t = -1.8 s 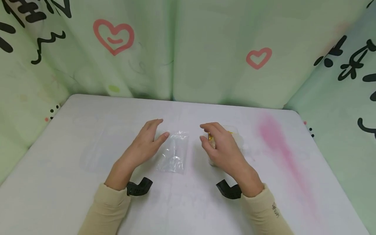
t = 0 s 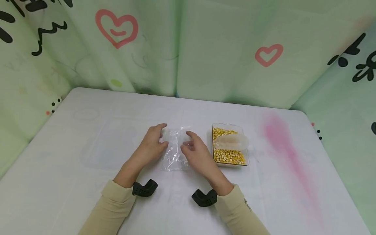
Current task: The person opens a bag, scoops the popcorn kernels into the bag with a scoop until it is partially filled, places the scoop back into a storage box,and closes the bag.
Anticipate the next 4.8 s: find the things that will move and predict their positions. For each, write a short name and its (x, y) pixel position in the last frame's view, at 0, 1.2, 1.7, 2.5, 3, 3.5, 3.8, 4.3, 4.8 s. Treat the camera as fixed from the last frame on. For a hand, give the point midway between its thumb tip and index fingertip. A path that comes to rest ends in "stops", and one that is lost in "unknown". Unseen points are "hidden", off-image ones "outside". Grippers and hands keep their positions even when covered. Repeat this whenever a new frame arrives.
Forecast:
clear plastic zip bag: (176, 149) (179, 143) (182, 147) (180, 147) (183, 149) (180, 150) (178, 149) (181, 148) (186, 148)
left hand: (172, 133) (175, 127) (181, 133) (175, 139) (184, 143) (185, 146) (183, 145) (188, 144) (193, 146)
right hand: (189, 138) (194, 131) (192, 137) (202, 131) (191, 142) (190, 145) (190, 146) (194, 144) (197, 140)

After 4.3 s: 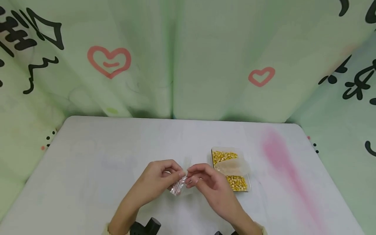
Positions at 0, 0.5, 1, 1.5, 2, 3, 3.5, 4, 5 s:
clear plastic zip bag: (183, 180) (188, 179) (191, 182) (193, 176) (195, 171) (199, 172) (199, 174) (197, 177) (199, 175)
left hand: (189, 174) (195, 176) (198, 183) (201, 180) (201, 174) (204, 169) (202, 170) (202, 176) (210, 172)
right hand: (195, 174) (198, 170) (197, 173) (200, 172) (201, 170) (203, 168) (203, 168) (202, 172) (206, 170)

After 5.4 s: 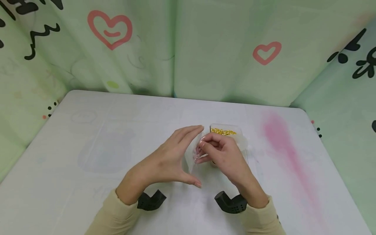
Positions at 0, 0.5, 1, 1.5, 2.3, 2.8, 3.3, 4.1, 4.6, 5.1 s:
clear plastic zip bag: (193, 152) (193, 152) (196, 149) (196, 150) (198, 151) (195, 153) (193, 152) (194, 144) (197, 146) (199, 148)
left hand: (207, 155) (207, 152) (203, 141) (199, 147) (204, 145) (198, 148) (196, 148) (184, 142) (193, 145) (209, 149)
right hand: (204, 145) (205, 146) (205, 146) (203, 146) (204, 144) (201, 146) (201, 146) (211, 142) stops

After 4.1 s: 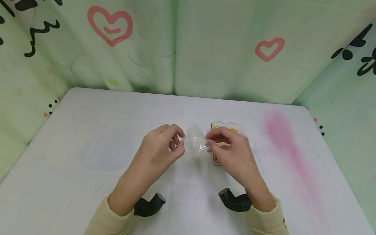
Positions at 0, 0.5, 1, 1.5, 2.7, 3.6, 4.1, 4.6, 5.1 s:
clear plastic zip bag: (196, 142) (198, 144) (201, 147) (203, 148) (201, 150) (200, 150) (197, 147) (198, 146) (200, 143)
left hand: (185, 141) (195, 144) (211, 148) (207, 143) (210, 147) (211, 148) (207, 146) (208, 144) (209, 142)
right hand: (212, 140) (210, 139) (212, 138) (211, 138) (211, 141) (211, 140) (223, 135) (259, 128) (270, 128)

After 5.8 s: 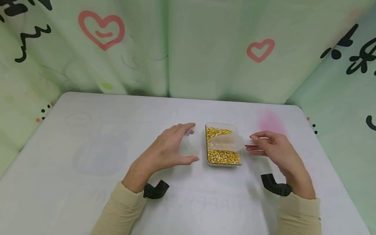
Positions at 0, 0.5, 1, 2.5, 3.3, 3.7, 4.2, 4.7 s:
translucent plastic scoop: (231, 142) (234, 139) (230, 137) (236, 138) (246, 138) (243, 142) (241, 142) (246, 140)
right hand: (254, 137) (260, 131) (255, 129) (261, 128) (270, 128) (266, 131) (264, 132) (268, 130)

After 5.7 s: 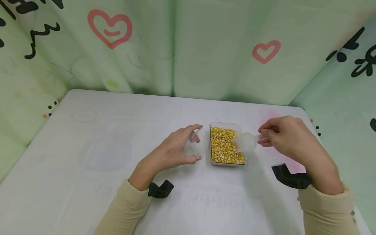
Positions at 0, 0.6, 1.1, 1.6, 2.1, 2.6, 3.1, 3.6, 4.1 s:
translucent plastic scoop: (246, 142) (240, 142) (237, 143) (235, 145) (235, 145) (235, 145) (235, 144) (236, 144) (237, 141)
right hand: (263, 133) (257, 134) (256, 136) (257, 138) (256, 138) (255, 139) (256, 139) (258, 138) (260, 136)

